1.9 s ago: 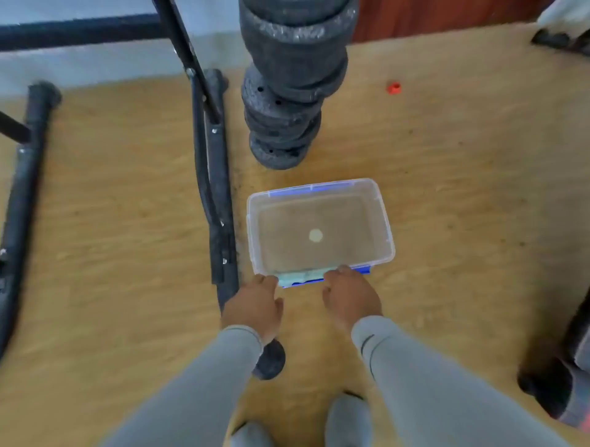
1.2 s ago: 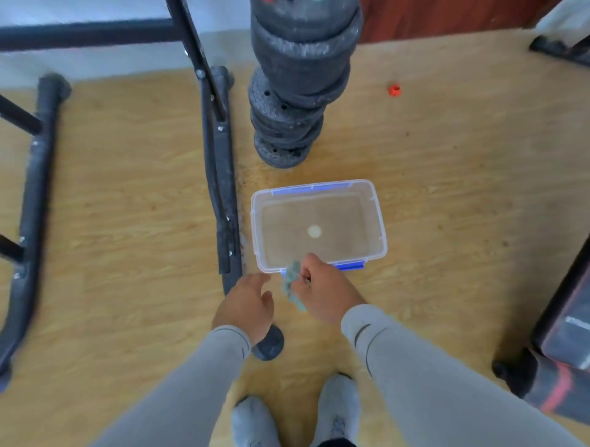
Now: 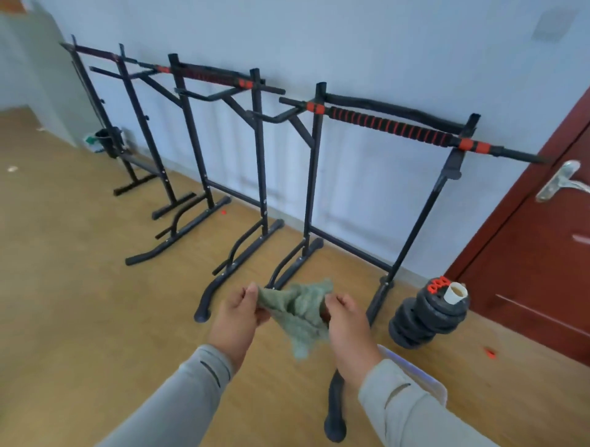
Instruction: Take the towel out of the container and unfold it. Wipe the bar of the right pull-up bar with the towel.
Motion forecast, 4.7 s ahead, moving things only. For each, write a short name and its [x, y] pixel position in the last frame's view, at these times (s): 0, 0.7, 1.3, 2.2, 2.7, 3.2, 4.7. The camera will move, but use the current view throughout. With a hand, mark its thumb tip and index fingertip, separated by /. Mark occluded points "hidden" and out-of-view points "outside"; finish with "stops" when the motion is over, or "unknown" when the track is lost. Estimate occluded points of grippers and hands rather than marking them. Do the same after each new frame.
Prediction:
green striped towel: [297, 312] [231, 248] [291, 184] [324, 136] [353, 116] [472, 101] hidden
left hand: [254, 286]/[267, 299] [207, 227]/[202, 241] [281, 170]/[263, 177] [321, 131]/[316, 131] [348, 114]/[348, 114] [420, 113]/[427, 102] [468, 143]/[464, 144]
right hand: [327, 293]/[319, 304] [257, 235]/[249, 232] [309, 181]/[320, 192] [336, 145]/[325, 137] [364, 109]/[359, 116] [473, 108]/[475, 103] [503, 157]/[496, 155]

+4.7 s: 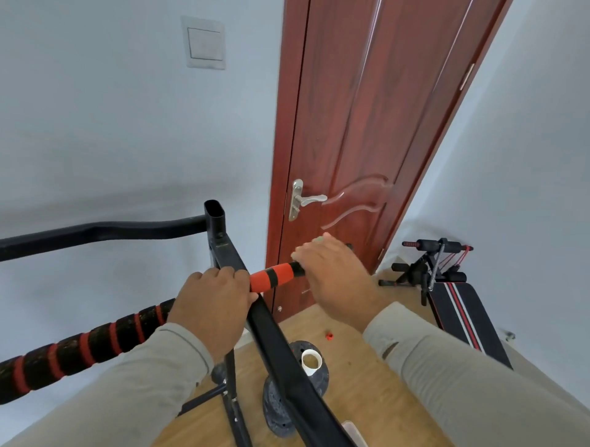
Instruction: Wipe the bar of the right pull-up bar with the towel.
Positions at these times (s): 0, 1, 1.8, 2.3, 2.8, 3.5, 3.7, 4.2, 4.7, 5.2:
green striped towel: hidden [286, 267] [326, 247] [278, 274] [197, 282] [162, 314] [174, 305] [87, 328] [83, 332] [176, 296]
left hand: [260, 286]/[247, 281] [258, 288]/[243, 282] [257, 285]/[240, 287] [204, 323]/[181, 282] [157, 335]/[151, 311] [117, 345]/[105, 315] [101, 347]/[89, 341] [98, 343]/[77, 346] [92, 342]/[77, 338] [37, 375]/[30, 357]
right hand: [309, 271]/[297, 269] [305, 276]/[288, 260] [332, 243]/[339, 255] [279, 284]/[273, 260] [204, 288]/[196, 291] [167, 329]/[161, 306] [186, 313]/[182, 306] [113, 333]/[100, 347] [106, 345]/[89, 358] [198, 297]/[201, 314]

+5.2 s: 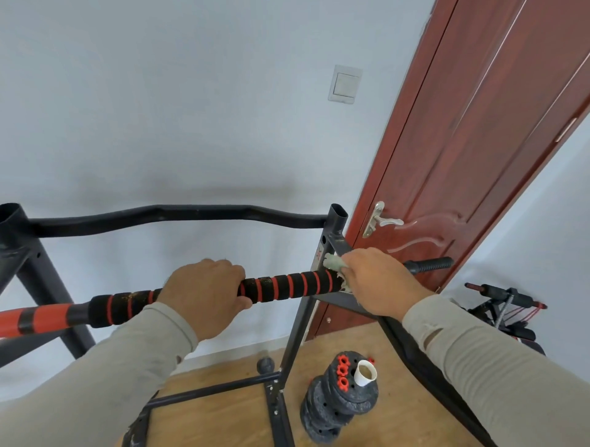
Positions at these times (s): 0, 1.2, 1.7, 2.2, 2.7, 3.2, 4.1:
green striped towel: [335, 265] [213, 278] [289, 271] [295, 270] [209, 282] [302, 268] [239, 270]
left hand: [256, 292]/[244, 281] [217, 296]/[198, 297] [214, 298]/[200, 291] [211, 299]/[197, 292] [212, 297]/[192, 299] [205, 305]/[196, 284] [161, 305]/[150, 298]
right hand: [347, 269]/[356, 280] [222, 296]/[214, 284] [306, 290]/[294, 289] [320, 287]/[297, 285] [217, 298]/[208, 291] [316, 288]/[298, 278] [256, 289]/[232, 266]

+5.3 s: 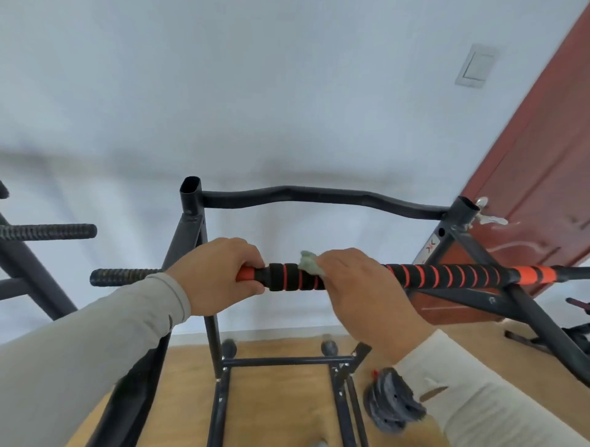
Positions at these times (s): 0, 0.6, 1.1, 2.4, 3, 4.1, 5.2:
green striped towel: [311, 264] [273, 270] hidden [371, 258] [327, 260] [264, 262] [125, 275]
left hand: [265, 283]/[263, 276] [266, 285]/[262, 276] [266, 282]/[259, 276] [266, 283]/[263, 273] [265, 282]/[265, 271] [173, 293]/[177, 279] [94, 280]/[101, 271]
right hand: [332, 279]/[316, 269] [296, 284]/[276, 266] [275, 283]/[265, 278] [387, 277]/[374, 274] [345, 274]/[321, 262] [261, 266]/[264, 272] [136, 284]/[118, 263]

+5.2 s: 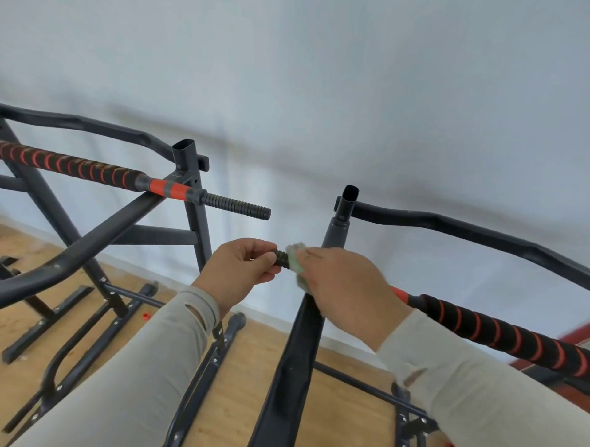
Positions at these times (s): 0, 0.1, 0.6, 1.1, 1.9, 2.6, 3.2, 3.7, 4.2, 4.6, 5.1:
green striped towel: [297, 262] [325, 274] [325, 274] [263, 257] [302, 271] [300, 252] [344, 283] [274, 258] [321, 277] [361, 292] [465, 357]
left hand: [270, 257]/[275, 251] [270, 257]/[275, 250] [271, 262]/[275, 253] [269, 269]/[265, 256] [273, 264]/[279, 253] [275, 263]/[282, 252] [277, 271]/[284, 257] [276, 267]/[276, 255] [275, 266]/[278, 254] [273, 264]/[279, 254] [291, 269]/[286, 244]
right hand: [304, 272]/[293, 250] [327, 277]/[324, 267] [328, 270]/[322, 266] [272, 261]/[269, 266] [307, 262]/[307, 265] [304, 255]/[302, 256] [346, 261]/[345, 280] [279, 276]/[277, 266] [296, 271]/[291, 260] [376, 317]/[365, 293] [471, 360]/[471, 357]

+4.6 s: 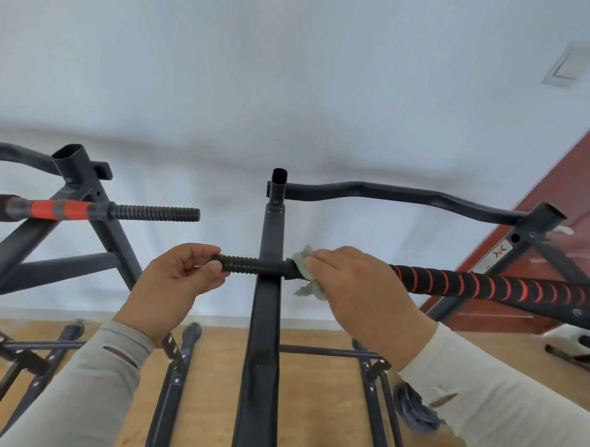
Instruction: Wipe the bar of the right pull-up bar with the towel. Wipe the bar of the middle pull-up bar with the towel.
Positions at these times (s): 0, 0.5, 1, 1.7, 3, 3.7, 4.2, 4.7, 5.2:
green striped towel: [309, 271] [406, 303] outside hidden hidden hidden hidden hidden outside
left hand: [215, 267]/[219, 254] [235, 267]/[224, 243] outside unknown
right hand: [327, 290]/[313, 270] [411, 303]/[411, 302] outside unknown

